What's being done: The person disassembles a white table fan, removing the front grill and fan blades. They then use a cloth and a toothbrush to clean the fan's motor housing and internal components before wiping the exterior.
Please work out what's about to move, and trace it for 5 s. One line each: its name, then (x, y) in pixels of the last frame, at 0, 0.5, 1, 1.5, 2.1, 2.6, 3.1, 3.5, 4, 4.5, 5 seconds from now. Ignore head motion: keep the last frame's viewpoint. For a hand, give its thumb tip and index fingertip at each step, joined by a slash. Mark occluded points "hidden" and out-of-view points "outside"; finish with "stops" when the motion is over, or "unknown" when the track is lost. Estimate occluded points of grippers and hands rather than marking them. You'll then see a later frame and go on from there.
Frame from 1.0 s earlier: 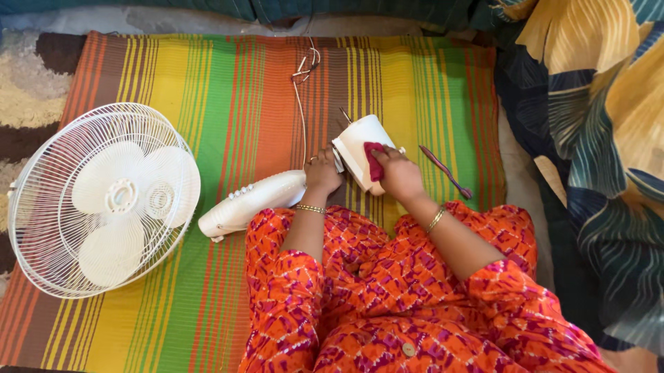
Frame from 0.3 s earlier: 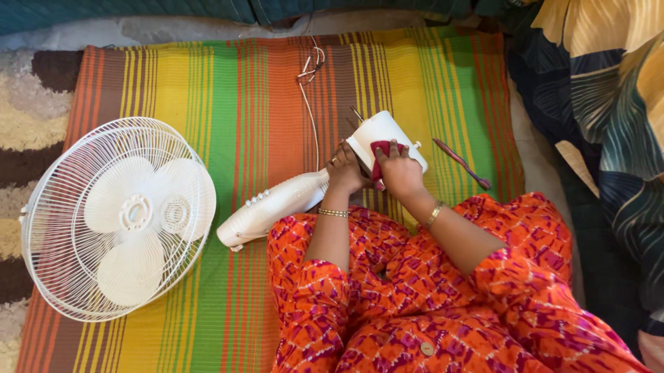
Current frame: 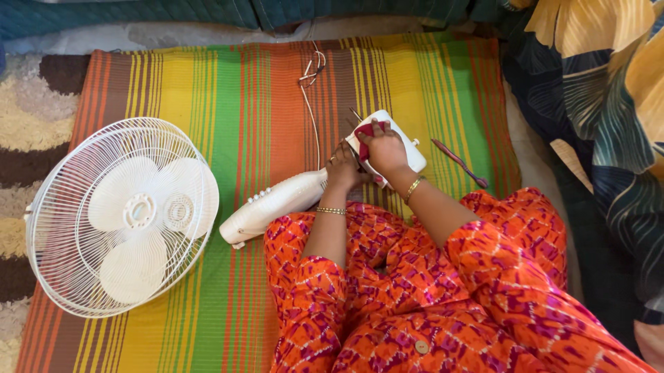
red cloth: (365, 140) (382, 165) (385, 156) (394, 131) (391, 131) (361, 133) (372, 112) (387, 111) (382, 122) (380, 139) (385, 134)
left hand: (378, 182)/(341, 139) (372, 170)/(344, 141) (377, 174)/(343, 141) (381, 176)/(341, 144) (379, 176)/(339, 145) (374, 177)/(340, 146) (381, 177)/(338, 146) (380, 178)/(337, 146) (378, 173)/(337, 140) (357, 167)/(353, 160) (315, 173)/(319, 173)
right hand: (369, 151)/(360, 133) (381, 179)/(379, 157) (382, 173)/(392, 140) (389, 132)/(401, 127) (386, 138)/(396, 120) (350, 145)/(361, 115) (361, 112)/(369, 111) (380, 106)/(379, 112) (375, 137)/(386, 108) (377, 162)/(385, 128) (379, 155)/(391, 124)

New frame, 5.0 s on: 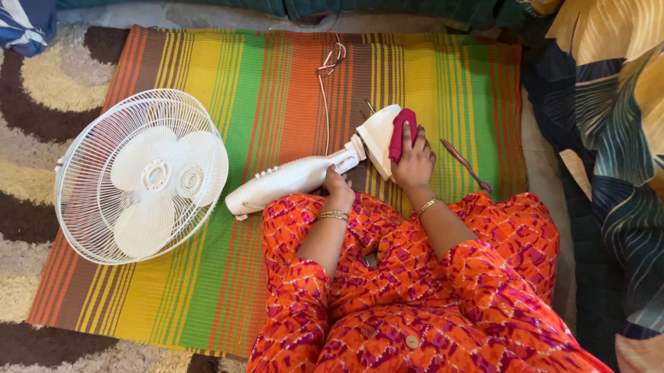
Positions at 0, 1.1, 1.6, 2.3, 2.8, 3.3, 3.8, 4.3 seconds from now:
white fan body with motor housing: (328, 166) (343, 136) (355, 118) (398, 123) (401, 119) (397, 111) (395, 114) (407, 118)
red cloth: (402, 132) (440, 125) (439, 120) (437, 111) (444, 112) (438, 119) (439, 132) (392, 202)
white power cord: (324, 93) (324, 93) (324, 93) (324, 93) (324, 93) (428, 99) (458, 112) (389, 196)
left hand: (331, 164)/(335, 166) (371, 157)/(365, 149) (381, 155)/(379, 133) (397, 179)/(404, 154) (398, 177)/(400, 146) (394, 173)/(397, 146) (393, 169)/(404, 152) (410, 184)/(418, 165)
right hand: (394, 151)/(409, 122) (431, 131)/(446, 119) (433, 125)/(443, 113) (397, 153)/(438, 109) (425, 129)/(434, 122) (426, 130)/(435, 121) (441, 153)/(442, 149) (400, 199)/(384, 192)

